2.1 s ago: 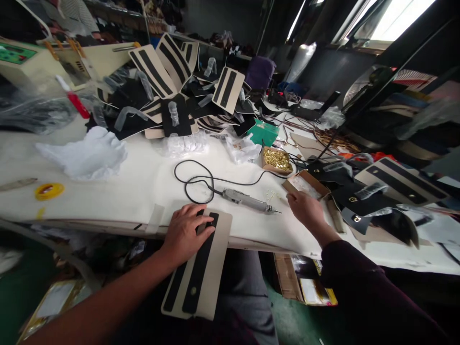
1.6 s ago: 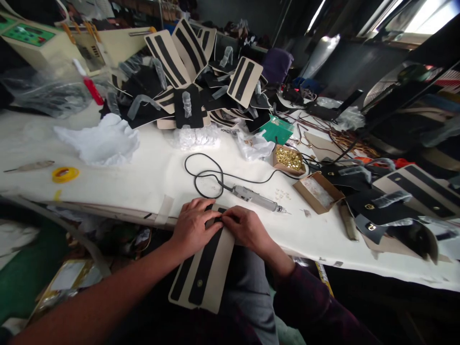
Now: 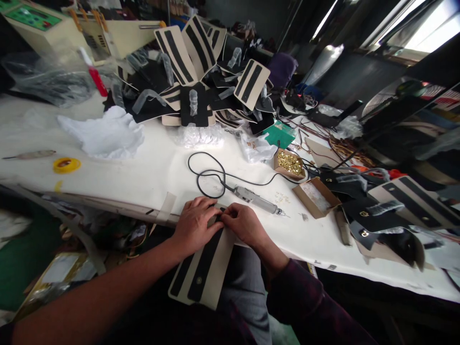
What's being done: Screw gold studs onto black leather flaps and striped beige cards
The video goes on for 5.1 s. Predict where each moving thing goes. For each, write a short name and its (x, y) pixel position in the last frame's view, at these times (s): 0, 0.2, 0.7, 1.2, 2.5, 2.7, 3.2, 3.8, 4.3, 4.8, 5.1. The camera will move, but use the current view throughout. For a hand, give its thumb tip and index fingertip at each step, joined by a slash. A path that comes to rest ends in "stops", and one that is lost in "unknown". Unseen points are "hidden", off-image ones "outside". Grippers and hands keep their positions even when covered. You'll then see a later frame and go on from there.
striped beige card with black leather face and wrapped handle: (203, 259) (202, 260) (202, 261) (205, 260) (204, 263) (203, 263) (203, 264) (203, 264) (205, 264) (206, 260) (215, 270)
gray corded electric screwdriver: (257, 200) (257, 200) (257, 200) (257, 200) (252, 189) (249, 189) (247, 190) (242, 190) (234, 182) (264, 194) (264, 201)
small gold stud screw: hidden hidden hidden (222, 218) (222, 218) (222, 218) (222, 218) hidden hidden (224, 219) (226, 229)
left hand: (221, 222)/(221, 215) (221, 222)/(222, 215) (221, 222)/(222, 215) (221, 223)/(222, 216) (221, 223)/(222, 215) (220, 223)/(221, 216) (222, 222)/(222, 215) (221, 221)/(223, 212) (220, 221)/(224, 212) (219, 220)/(218, 199) (221, 228)/(218, 204)
right hand: (225, 217)/(225, 218) (225, 217)/(225, 219) (225, 217)/(225, 218) (243, 205)/(244, 204) (224, 194)/(231, 207) (222, 194)/(229, 208) (219, 197)/(225, 206) (215, 199)/(224, 205) (223, 192)/(225, 186) (253, 204)/(259, 192) (236, 228)/(232, 224)

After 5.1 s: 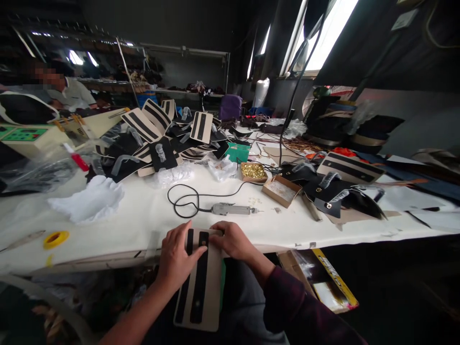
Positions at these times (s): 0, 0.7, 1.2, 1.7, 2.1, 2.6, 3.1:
striped beige card with black leather face and wrapped handle: (200, 281) (175, 257) (189, 236) (187, 241) (187, 245) (188, 257) (191, 256)
left hand: (199, 243)/(191, 223) (168, 256)/(179, 253) (188, 273)/(195, 267) (176, 238)/(183, 228) (176, 243)/(183, 232) (181, 249)/(190, 242) (179, 247)/(188, 237)
right hand: (210, 238)/(207, 236) (187, 304)/(186, 271) (205, 233)/(204, 230) (205, 232)/(208, 213) (193, 233)/(190, 235) (195, 237)/(186, 244) (192, 237)/(196, 213)

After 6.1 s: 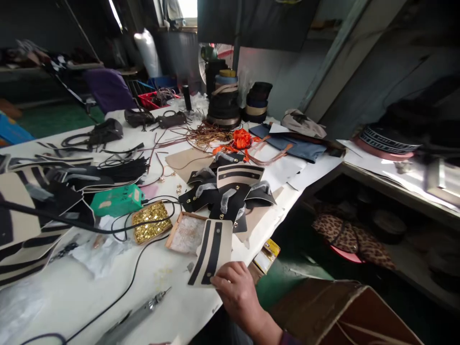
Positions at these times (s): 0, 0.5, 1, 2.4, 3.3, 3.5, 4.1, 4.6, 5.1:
long beige tape strip: hidden outside (195, 314) (207, 305) (208, 301) (213, 304) (210, 301) (198, 299) (201, 294)
right hand: (217, 284)/(210, 284) (238, 292)/(220, 271) (206, 305)/(201, 288) (209, 282)/(209, 287) (209, 290)/(204, 290) (210, 290)/(208, 293) (207, 285)/(208, 287) (229, 234)/(228, 238) (227, 228)/(226, 230)

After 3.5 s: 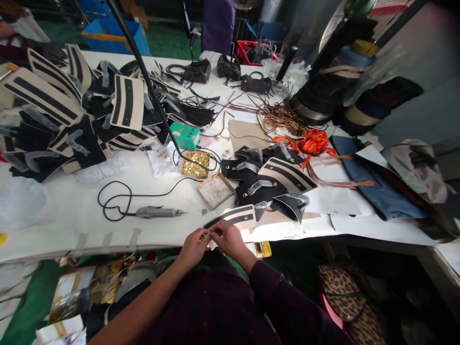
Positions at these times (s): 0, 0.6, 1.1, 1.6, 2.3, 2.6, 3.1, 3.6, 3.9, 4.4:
striped beige card with black leather face and wrapped handle: (231, 219) (231, 219) (229, 219) (230, 217) (228, 217) (229, 217) (228, 216) (242, 229) outside hidden
long beige tape strip: (211, 241) (210, 239) (204, 232) (207, 231) (206, 232) (207, 232) (205, 236) (200, 249) (205, 250) (231, 251)
left hand: (213, 235)/(213, 237) (212, 230)/(212, 234) (212, 224)/(210, 229) (215, 224)/(212, 228) (212, 223)/(210, 227) (213, 222)/(211, 226) (212, 223)/(209, 227) (216, 240)/(210, 236) (226, 245)/(215, 244) (242, 241)/(229, 246)
right hand: (214, 233)/(212, 234) (214, 229)/(213, 230) (247, 213)/(244, 215) (248, 207)/(246, 208) (248, 205)/(249, 208) (248, 208)/(251, 208) (217, 225)/(222, 233) (237, 242)/(230, 241) outside/(272, 338) (249, 248)/(243, 247)

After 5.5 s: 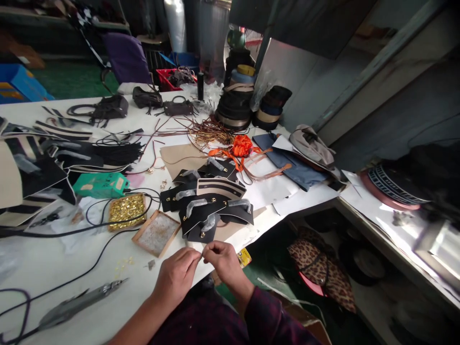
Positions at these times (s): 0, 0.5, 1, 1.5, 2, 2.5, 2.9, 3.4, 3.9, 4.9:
second striped beige card with black leather face: (221, 189) (221, 189) (222, 184) (204, 189) (169, 273) (159, 280) (161, 279) (156, 282) (153, 275) (153, 275)
long beige tape strip: (198, 250) (210, 238) (185, 233) (163, 248) (138, 313) (130, 315) (131, 313) (130, 313) (130, 315) (123, 315)
left hand: (197, 257)/(202, 260) (208, 233)/(211, 236) (207, 188)/(207, 191) (181, 201)/(178, 203) (143, 287)/(143, 287) (137, 290)/(140, 292) (139, 288)/(141, 291) (136, 296)/(142, 291) (137, 294)/(142, 291) (133, 292)/(135, 299)
right hand: (206, 252)/(204, 258) (234, 200)/(232, 203) (238, 191)/(237, 191) (233, 190)/(231, 192) (196, 252)/(194, 254) (190, 258)/(188, 262) (190, 261)/(190, 263) (184, 261)/(188, 257) (141, 292)/(142, 294) (152, 278)/(153, 283)

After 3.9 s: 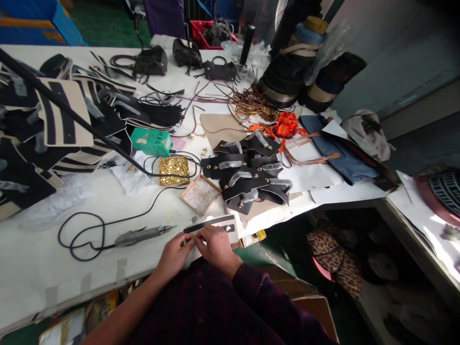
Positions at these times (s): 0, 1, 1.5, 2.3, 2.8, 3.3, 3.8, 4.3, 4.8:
second striped beige card with black leather face: (213, 230) (213, 230) (212, 226) (211, 228) (219, 241) (326, 342) hidden hidden hidden
long beige tape strip: (191, 254) (187, 252) (187, 254) (185, 255) (183, 257) (198, 249) (190, 232) (198, 230) (191, 233)
left hand: (195, 240)/(197, 239) (193, 237)/(192, 243) (191, 239)/(188, 244) (190, 240)/(189, 244) (191, 247)/(189, 250) (213, 240)/(212, 233) (225, 245)/(225, 240) (245, 234)/(238, 239) (229, 233)/(224, 238)
right hand: (198, 240)/(198, 241) (207, 231)/(206, 235) (201, 236)/(198, 238) (199, 235)/(204, 238) (231, 244)/(229, 247) unknown

